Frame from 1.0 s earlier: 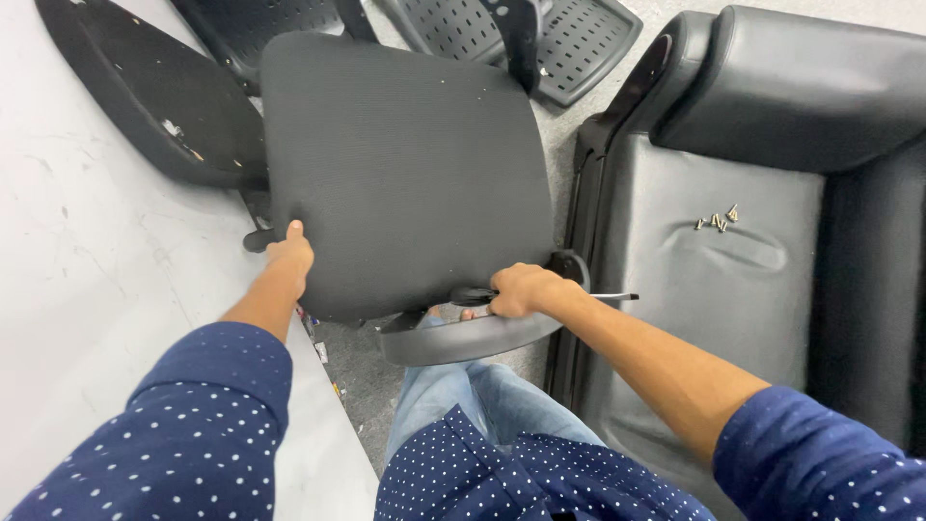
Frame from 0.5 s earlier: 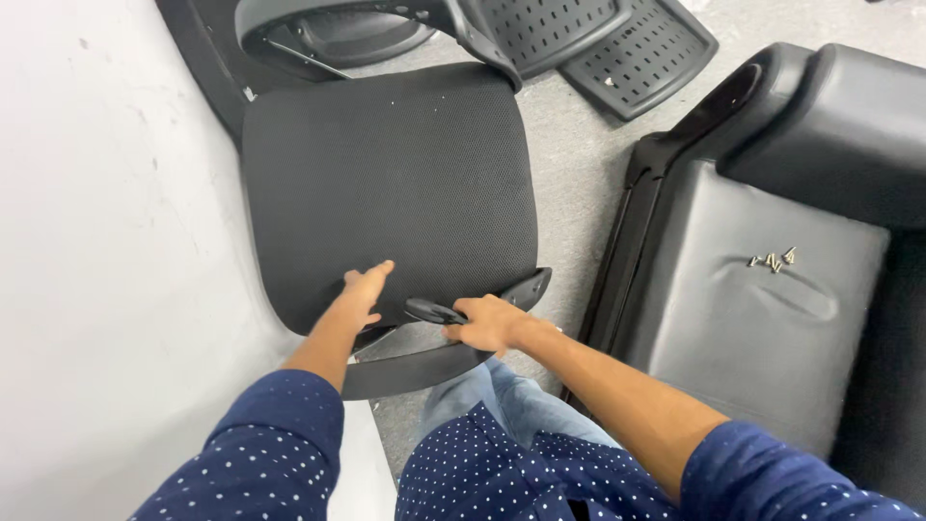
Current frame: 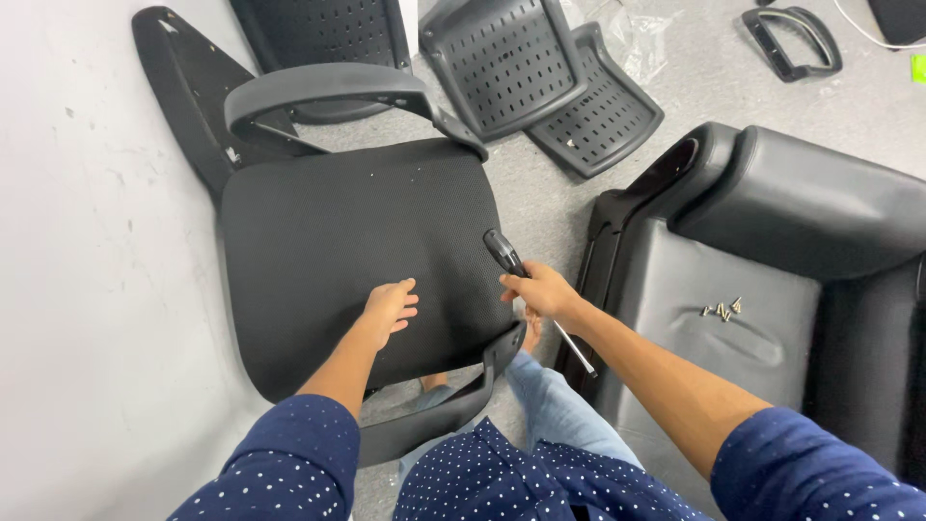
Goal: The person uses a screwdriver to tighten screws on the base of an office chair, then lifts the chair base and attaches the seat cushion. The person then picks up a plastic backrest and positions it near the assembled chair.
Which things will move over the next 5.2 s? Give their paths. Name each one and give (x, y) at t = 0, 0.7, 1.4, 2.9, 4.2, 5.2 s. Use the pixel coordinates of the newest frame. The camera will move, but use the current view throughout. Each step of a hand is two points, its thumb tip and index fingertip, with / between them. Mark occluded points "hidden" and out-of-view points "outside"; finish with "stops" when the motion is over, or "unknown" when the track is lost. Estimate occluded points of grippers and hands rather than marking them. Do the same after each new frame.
black-handled screwdriver: (532, 294) (662, 179) (609, 69) outside outside outside
black perforated plastic backrest: (324, 36) (324, 36) (324, 36) (330, 41) (351, 66) outside
left hand: (410, 281)/(406, 287) (534, 200)/(522, 212) (520, 46)/(510, 63) outside/(317, 7) (359, 45)/(372, 51) outside
right hand: (505, 278)/(509, 283) (638, 165)/(635, 177) (578, 62)/(589, 84) outside outside outside

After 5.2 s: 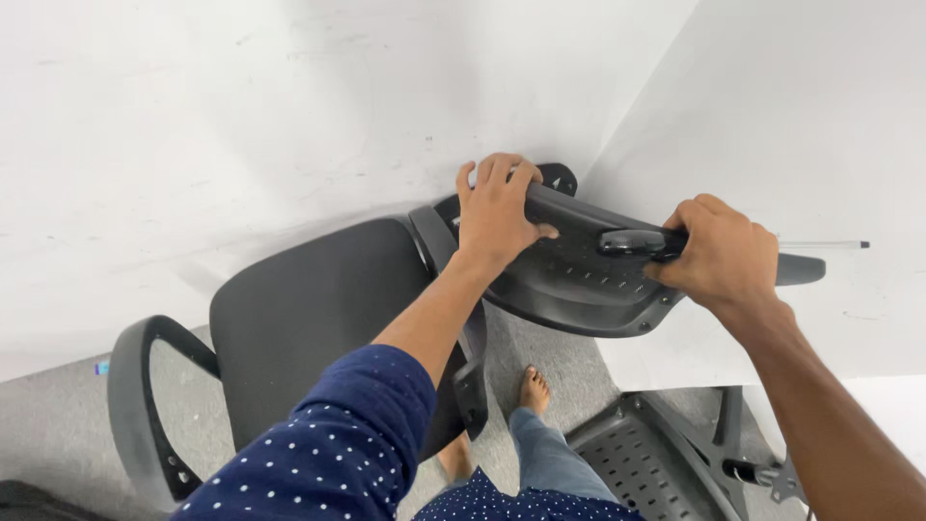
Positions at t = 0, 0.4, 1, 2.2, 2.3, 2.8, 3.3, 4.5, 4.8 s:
black-handled screwdriver: (709, 243) (723, 164) (462, 131) (309, 373) (308, 371) (269, 348) (249, 385) (435, 352) (461, 336)
black perforated plastic backrest: (593, 265) (550, 198) (289, 230) (293, 481) (288, 469) (262, 432) (217, 439) (268, 330) (287, 322)
left hand: (551, 237)/(538, 178) (492, 142)/(458, 83) (168, 214)/(36, 193) (129, 518)/outside (123, 505)/outside outside (166, 477)/(105, 461) (182, 412)/(144, 395) (187, 406)/(161, 391)
right hand: (649, 273)/(673, 247) (638, 193)/(673, 162) (385, 202)/(393, 158) (289, 463)/(250, 405) (284, 459)/(244, 408) (238, 427)/(215, 377) (179, 428)/(176, 381) (414, 328)/(425, 345) (439, 317)/(456, 322)

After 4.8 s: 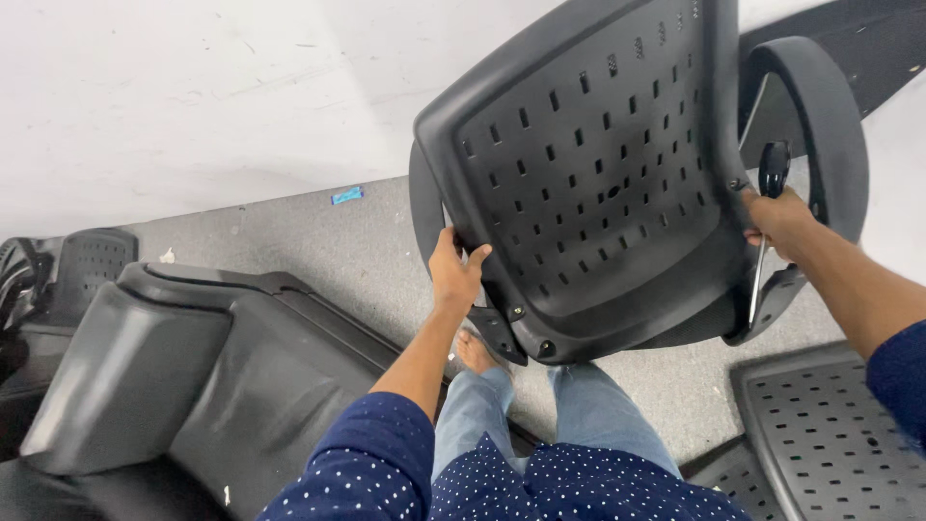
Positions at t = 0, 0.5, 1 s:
black-handled screwdriver: (765, 221) (673, 283) (554, 327)
black perforated plastic backrest: (590, 174) (579, 169) (519, 185)
left hand: (488, 246)/(461, 228) (446, 195)/(425, 167) (435, 191)/(402, 139)
right hand: (743, 193)/(756, 204) (646, 274)/(671, 268) (534, 307)/(550, 295)

